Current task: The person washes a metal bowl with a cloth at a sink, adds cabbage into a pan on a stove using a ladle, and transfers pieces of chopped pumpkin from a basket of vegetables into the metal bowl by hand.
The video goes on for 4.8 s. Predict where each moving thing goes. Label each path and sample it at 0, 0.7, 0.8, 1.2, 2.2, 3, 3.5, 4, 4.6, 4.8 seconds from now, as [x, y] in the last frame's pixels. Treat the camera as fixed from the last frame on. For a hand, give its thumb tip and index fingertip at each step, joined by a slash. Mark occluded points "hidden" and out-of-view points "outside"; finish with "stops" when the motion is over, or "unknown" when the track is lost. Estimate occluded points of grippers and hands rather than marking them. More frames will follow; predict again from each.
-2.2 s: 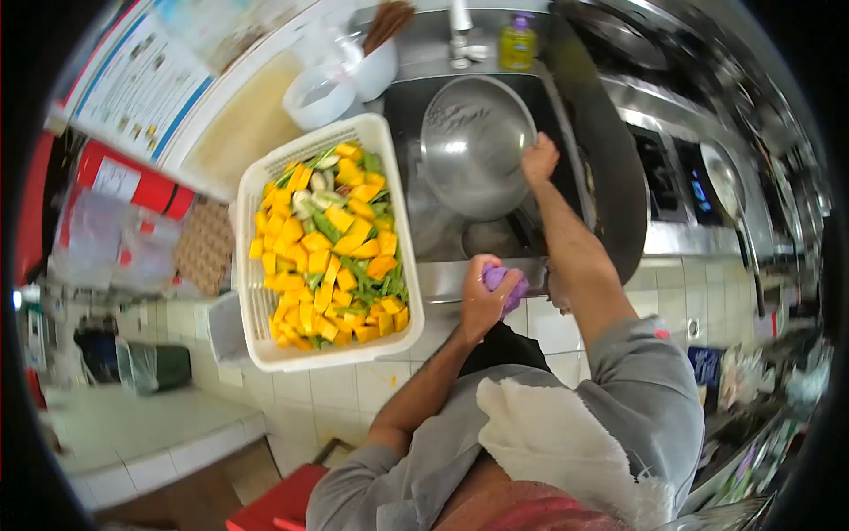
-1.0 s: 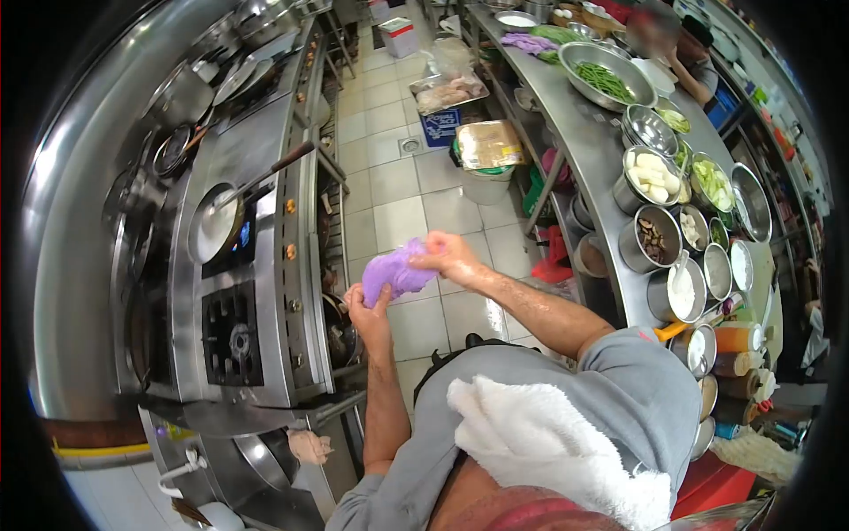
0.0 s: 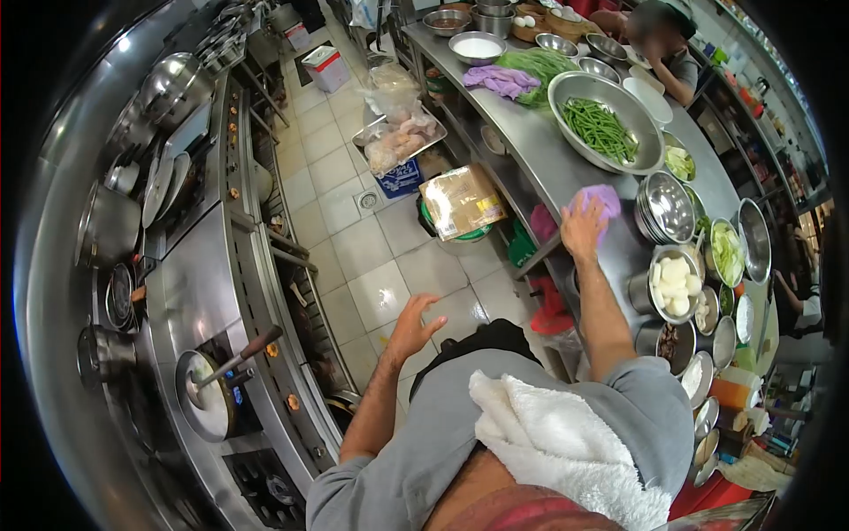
purple cloth: [597, 206] [521, 138] [521, 138] hidden hidden hidden hidden hidden hidden hidden
purple cloth: [501, 81] [501, 81] [492, 77] [510, 75] [355, 528] outside outside outside outside outside
left hand: [446, 319]/[437, 297] [391, 376]/[391, 380] [398, 375]/[398, 379] [403, 376]/[402, 382] [445, 514]/[440, 513] outside outside outside outside outside
right hand: [569, 210]/[586, 194] [496, 106]/[496, 93] [492, 88]/[493, 76] [491, 68]/[496, 64] [315, 529]/[308, 525] outside outside outside outside outside

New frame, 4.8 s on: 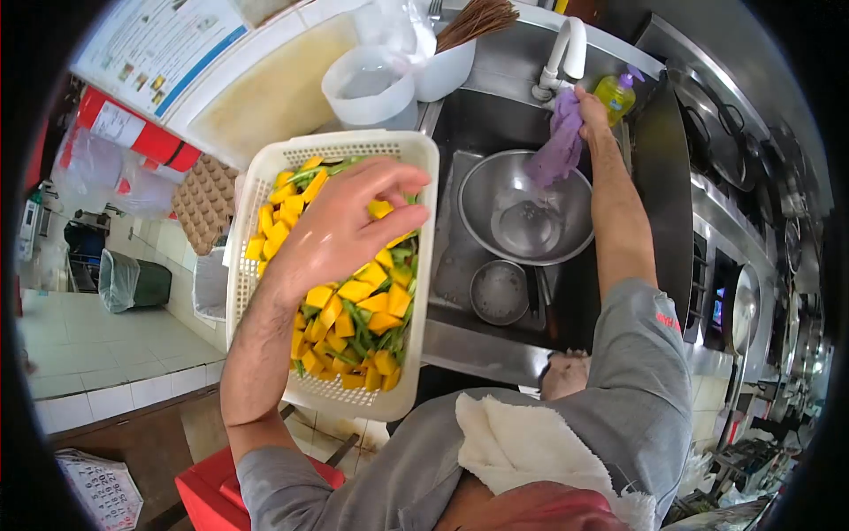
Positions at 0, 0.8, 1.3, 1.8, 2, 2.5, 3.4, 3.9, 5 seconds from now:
purple cloth: [560, 139] [549, 143] [550, 163] [533, 163] [544, 166] [543, 166] [553, 158] [542, 151] [567, 237]
left hand: [418, 212]/[419, 184] [553, 116]/[543, 109] [544, 135]/[542, 134] [531, 133]/[526, 135] [550, 137]/[542, 134] [556, 152]/[556, 141] [559, 162]/[555, 135] [552, 140]/[550, 127] [608, 216]/[594, 197]
right hand: [576, 79]/[570, 85] [549, 90]/[564, 86] [569, 138]/[557, 140] [549, 139]/[553, 138] [558, 138]/[541, 138] [537, 168]/[527, 150] [565, 99]/[579, 92] [558, 120]/[532, 128] [553, 255]/[578, 237]

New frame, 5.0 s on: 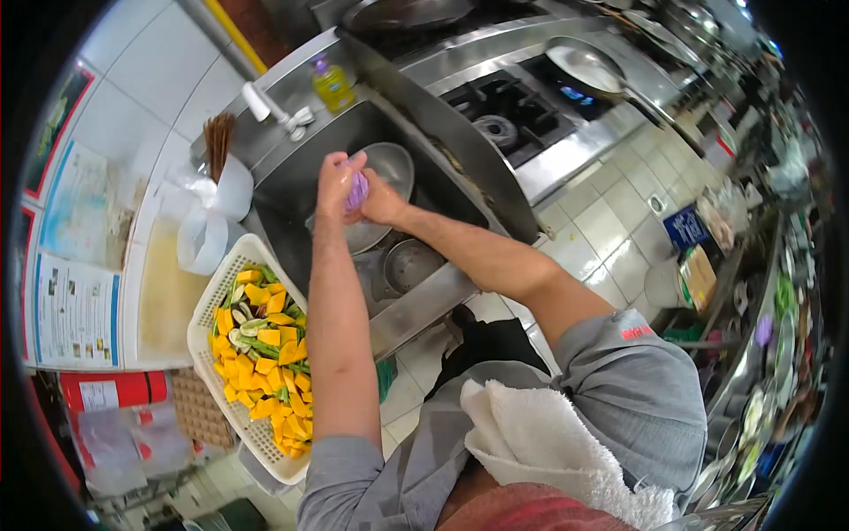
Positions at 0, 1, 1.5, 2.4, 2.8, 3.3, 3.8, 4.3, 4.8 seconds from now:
large metal bowl: [374, 190] [374, 190] [374, 190] [374, 190] [374, 190] [374, 190] [374, 190] [359, 202] [350, 203]
purple cloth: [354, 190] [730, 269] [754, 303] hidden hidden hidden hidden hidden hidden
left hand: [359, 149]/[349, 152] [721, 226]/[723, 220] [760, 273]/[763, 267] [652, 246]/[644, 243] [568, 297]/[554, 294] [450, 341]/[437, 335] [358, 238]/[349, 249] [362, 244]/[356, 245] [342, 247]/[336, 247]
right hand: [349, 209]/[359, 181] [746, 297]/[736, 293] [775, 314]/[769, 298] [756, 246]/[757, 246] [657, 232]/[647, 225] [360, 173]/[355, 179] [298, 112]/[309, 113] [294, 122]/[301, 117] [334, 140]/[333, 122]

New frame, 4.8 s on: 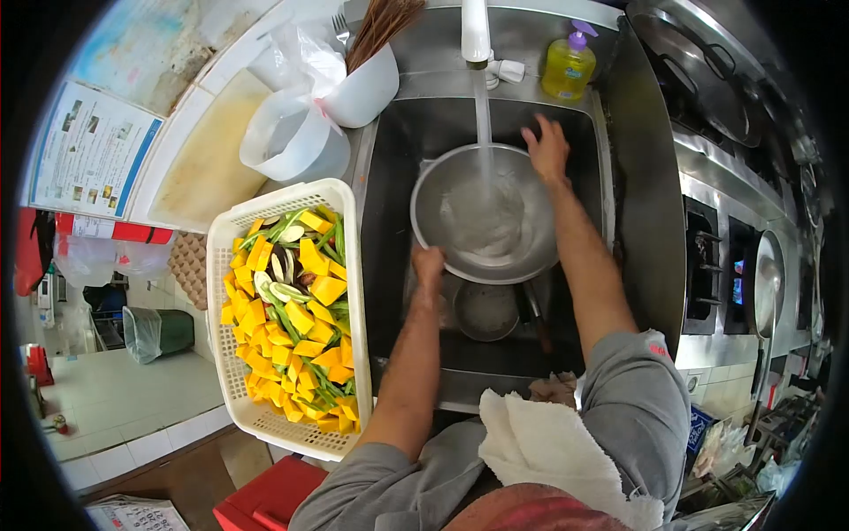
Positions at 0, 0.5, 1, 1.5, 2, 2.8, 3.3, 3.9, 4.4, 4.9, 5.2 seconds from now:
large metal bowl: [486, 214] [485, 192] [507, 245] [479, 195] [500, 210] [477, 240] [483, 259] [459, 265] [514, 247] outside hidden
left hand: [441, 244]/[434, 233] [467, 128]/[472, 116] [495, 124]/[496, 119] [497, 99]/[503, 96] [508, 134]/[523, 99] [437, 175]/[423, 174] [455, 209]/[448, 204] [340, 322]/[341, 359] [294, 320]/[297, 361] [345, 483]/[343, 493] outside
right hand: [524, 129]/[539, 108] [552, 200]/[556, 194] [534, 185]/[533, 175] [539, 248]/[547, 229] [551, 171]/[539, 157] [499, 126]/[490, 117] [513, 104]/[502, 95] [511, 65]/[513, 54] [529, 68]/[527, 70] [749, 386]/[770, 349] [753, 429]/[768, 422]

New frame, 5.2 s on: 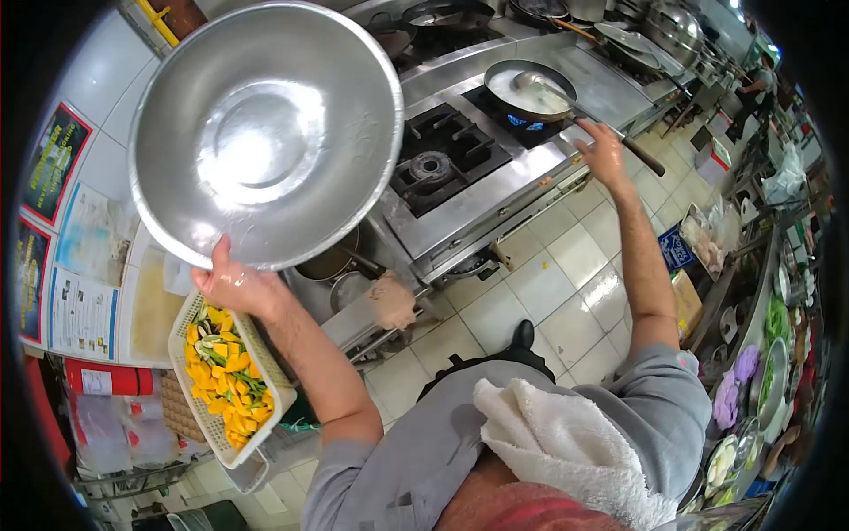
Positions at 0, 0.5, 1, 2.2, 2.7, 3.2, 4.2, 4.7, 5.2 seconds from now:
large metal bowl: [265, 135] [442, 126] [429, 131] stops
long metal ladle: [586, 115] [584, 111] [598, 93] [608, 81] [605, 92] [606, 88] [611, 93] [598, 86] [483, 52]
left hand: [223, 234]/[213, 250] [420, 159]/[410, 175] [420, 160]/[417, 169] [532, 265]/[530, 270] [532, 271]/[530, 276] [535, 265]/[533, 270] [552, 288]/[549, 292] [520, 320]/[518, 325] [511, 353]/[508, 356]
right hand: [576, 139]/[580, 117] [629, 150]/[621, 127] [636, 132]/[631, 112] [655, 84]/[639, 73] [655, 95]/[638, 84] [659, 98]/[637, 88] [656, 96]/[635, 90] [648, 92]/[628, 84] [578, 61]/[531, 46]

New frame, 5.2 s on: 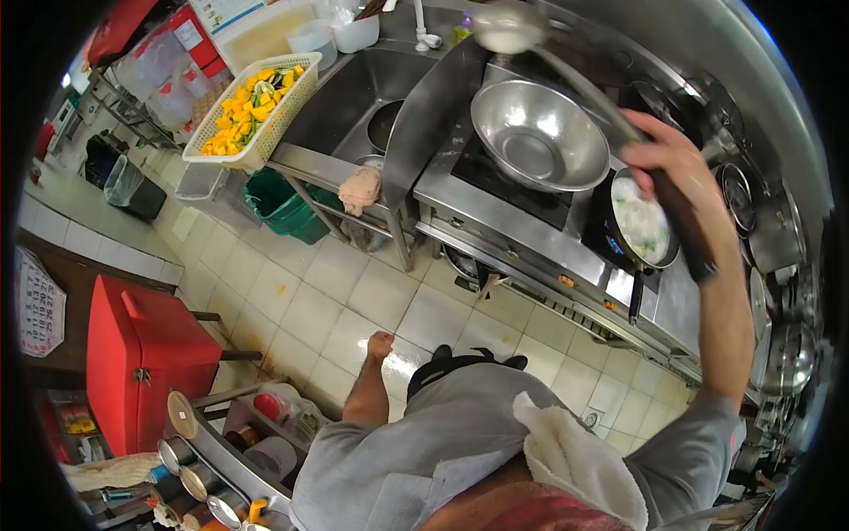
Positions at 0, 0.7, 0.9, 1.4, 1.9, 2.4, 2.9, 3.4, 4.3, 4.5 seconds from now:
long metal ladle: [597, 102] [667, 264] [679, 299] [684, 316] [688, 295] [685, 298] [679, 305] [704, 293] [659, 219] [676, 274]
left hand: [393, 333]/[390, 332] [406, 325]/[404, 329] [452, 302]/[450, 300] [485, 314]/[481, 314] [483, 303]/[477, 304] [479, 304]/[474, 303] [471, 297]/[467, 297] [460, 332]/[454, 332] [398, 323]/[395, 328] [422, 314]/[418, 316]
right hand: [631, 152]/[619, 116] [661, 336]/[667, 304] [677, 357]/[677, 335] [693, 364]/[684, 345] [696, 338]/[690, 326] [683, 347]/[683, 329] [681, 363]/[684, 341] [711, 348]/[708, 323] [643, 297]/[662, 265] [663, 336]/[678, 307]

